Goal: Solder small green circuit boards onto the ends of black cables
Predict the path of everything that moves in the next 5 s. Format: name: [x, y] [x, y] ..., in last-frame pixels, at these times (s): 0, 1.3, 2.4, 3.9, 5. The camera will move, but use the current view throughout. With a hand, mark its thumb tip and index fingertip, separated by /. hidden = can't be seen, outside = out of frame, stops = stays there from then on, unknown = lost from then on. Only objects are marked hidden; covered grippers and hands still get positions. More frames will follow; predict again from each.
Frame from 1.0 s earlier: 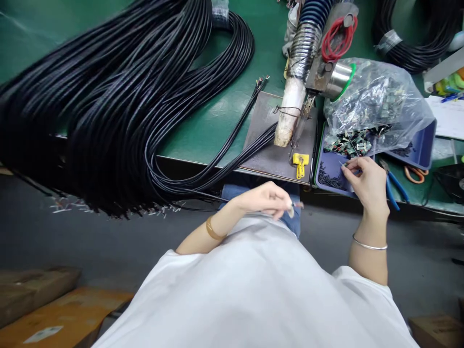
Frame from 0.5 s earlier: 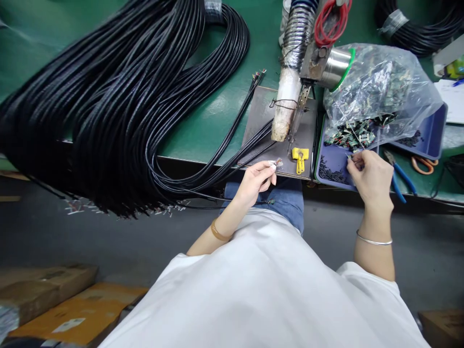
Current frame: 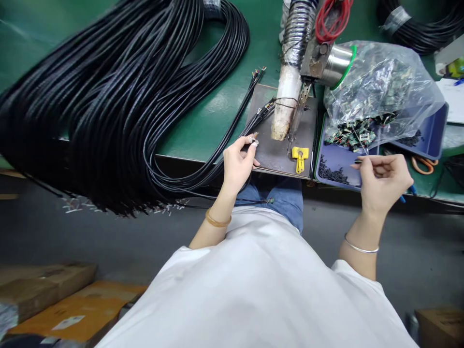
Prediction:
black cable with stripped wire end: [252, 141] [264, 158] [278, 165] [281, 171] [280, 162]
small green circuit board: hidden [309, 166] [289, 165] [290, 168] [288, 161]
left hand: [257, 144]/[256, 143] [268, 161]/[269, 160] [285, 166]/[282, 170] [289, 176]/[285, 178] [285, 162]/[280, 174]
right hand: [364, 158]/[369, 163] [314, 172]/[315, 173] [293, 177]/[293, 177] [299, 172]/[301, 174] [293, 173]/[294, 175]

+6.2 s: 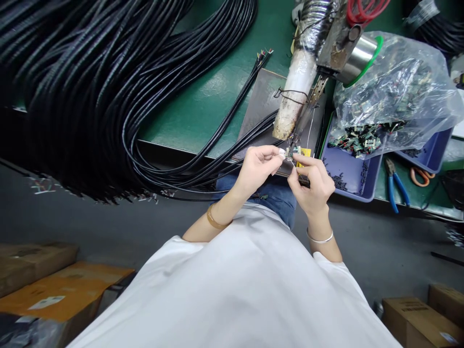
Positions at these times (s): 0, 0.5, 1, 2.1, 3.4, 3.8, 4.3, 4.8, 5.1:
black cable with stripped wire end: [282, 155] [282, 156] [281, 159] [281, 166] [281, 155] [282, 156] [283, 154] [282, 157] [282, 164]
small green circuit board: [294, 152] [292, 154] [290, 157] [291, 167] [292, 158] [293, 158] [294, 155] [293, 160] [294, 164]
left hand: [288, 157]/[283, 164] [289, 159]/[287, 163] [285, 163]/[285, 167] [286, 171]/[284, 173] [288, 160]/[282, 163] [288, 160]/[284, 164] [288, 159]/[284, 163] [287, 161]/[283, 165] [287, 169]/[284, 171]
right hand: [294, 170]/[292, 175] [294, 167]/[292, 170] [295, 171]/[294, 175] [296, 170]/[299, 171] [294, 169]/[292, 173] [295, 166]/[295, 172] [295, 163]/[294, 168] [295, 169]/[294, 175] [303, 167]/[302, 169]

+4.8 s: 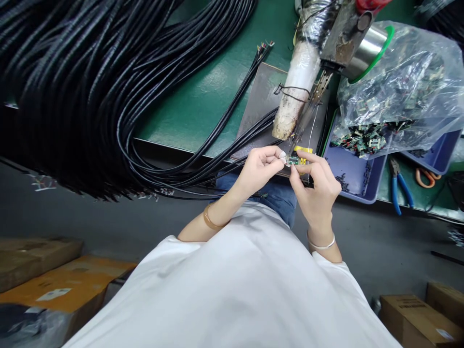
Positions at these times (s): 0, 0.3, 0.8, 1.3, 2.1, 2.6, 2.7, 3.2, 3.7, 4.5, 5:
black cable with stripped wire end: [282, 158] [282, 165] [279, 169] [281, 168] [283, 154] [282, 156] [282, 156] [281, 158] [280, 169] [280, 172] [277, 169]
small green circuit board: [294, 160] [294, 165] [293, 168] [293, 169] [295, 156] [294, 158] [294, 157] [292, 159] [295, 169] [296, 175] [292, 168]
left hand: [288, 162]/[283, 166] [287, 170]/[284, 172] [287, 171]/[282, 176] [286, 171]/[284, 175] [288, 159]/[283, 163] [286, 161]/[281, 165] [287, 161]/[282, 165] [285, 162]/[280, 165] [287, 171]/[282, 173] [287, 177]/[281, 177] [285, 170]/[279, 172]
right hand: [295, 170]/[295, 176] [304, 168]/[303, 170] [294, 183]/[288, 170] [310, 177]/[310, 173] [296, 167]/[296, 169] [297, 169]/[296, 173] [296, 167]/[296, 172] [295, 171]/[296, 176] [300, 170]/[303, 171] [303, 171]/[298, 170] [293, 183]/[286, 171]

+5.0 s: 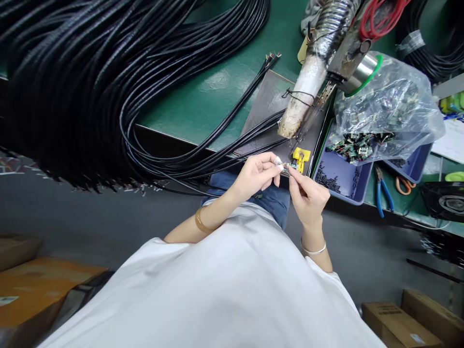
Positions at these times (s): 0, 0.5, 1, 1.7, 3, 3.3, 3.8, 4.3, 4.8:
black cable with stripped wire end: [279, 165] [281, 164] [284, 152] [284, 152] [282, 163] [280, 166] [282, 171] [284, 175] [283, 172]
small green circuit board: [292, 166] [292, 168] [294, 156] [295, 155] [296, 164] [294, 168] [296, 170] [295, 177] [291, 175]
left hand: [287, 167]/[280, 169] [287, 166]/[280, 167] [288, 158]/[283, 156] [289, 157]/[284, 156] [289, 165]/[282, 167] [286, 166]/[281, 171] [289, 174]/[285, 177] [290, 180]/[284, 183] [292, 176]/[282, 176]
right hand: [292, 180]/[286, 169] [298, 176]/[299, 176] [295, 168]/[297, 172] [298, 168]/[298, 173] [298, 170]/[298, 172] [313, 176]/[315, 172] [306, 167]/[302, 167] [299, 173]/[289, 170] [294, 181]/[289, 169]

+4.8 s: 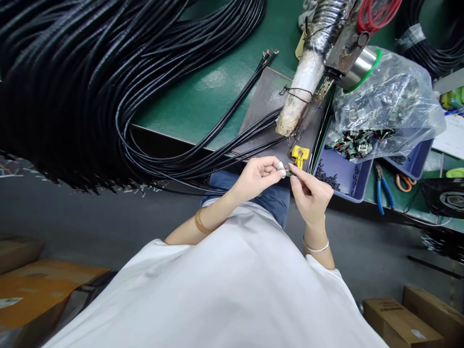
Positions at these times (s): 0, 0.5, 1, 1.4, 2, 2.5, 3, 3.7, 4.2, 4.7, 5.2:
black cable with stripped wire end: [281, 170] [280, 170] [281, 171] [283, 172] [283, 158] [284, 153] [283, 155] [283, 158] [283, 170] [282, 158] [284, 156]
small green circuit board: [290, 173] [291, 169] [291, 172] [292, 170] [295, 159] [295, 155] [294, 157] [294, 160] [293, 171] [293, 162] [293, 157]
left hand: [291, 175]/[281, 175] [290, 172]/[279, 174] [288, 174]/[281, 178] [288, 175]/[280, 178] [290, 160]/[284, 164] [288, 155]/[284, 159] [289, 157]/[283, 162] [292, 160]/[284, 164] [292, 176]/[282, 175] [290, 160]/[282, 164] [287, 158]/[288, 161]
right hand: [293, 179]/[288, 167] [292, 180]/[288, 173] [292, 177]/[288, 173] [337, 174]/[341, 168] [295, 168]/[295, 171] [294, 165]/[295, 169] [295, 167]/[295, 171] [293, 168]/[293, 170] [294, 174]/[289, 170] [322, 171]/[326, 166] [295, 165]/[294, 167]

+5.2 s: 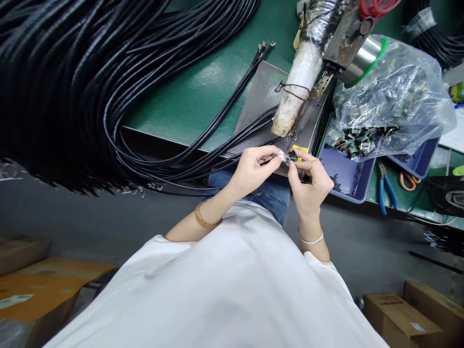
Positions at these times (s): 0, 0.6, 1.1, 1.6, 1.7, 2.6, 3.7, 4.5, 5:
black cable with stripped wire end: [281, 157] [281, 155] [282, 154] [281, 159] [281, 160] [276, 244] [278, 172] [280, 173] [276, 167]
small green circuit board: [291, 158] [291, 159] [292, 155] [291, 162] [292, 163] [286, 251] [288, 164] [294, 170] [288, 170]
left hand: [284, 159]/[285, 162] [290, 156]/[281, 162] [289, 155]/[280, 161] [287, 161]/[281, 167] [288, 164]/[283, 168] [274, 253]/[271, 258] [284, 175]/[280, 176] [284, 177]/[283, 179] [282, 168]/[273, 180]
right hand: [293, 166]/[292, 168] [292, 164]/[291, 169] [292, 161]/[290, 166] [292, 167]/[289, 173] [294, 167]/[293, 171] [325, 161]/[326, 158] [292, 173]/[288, 176] [334, 179]/[338, 174] [290, 180]/[289, 185]

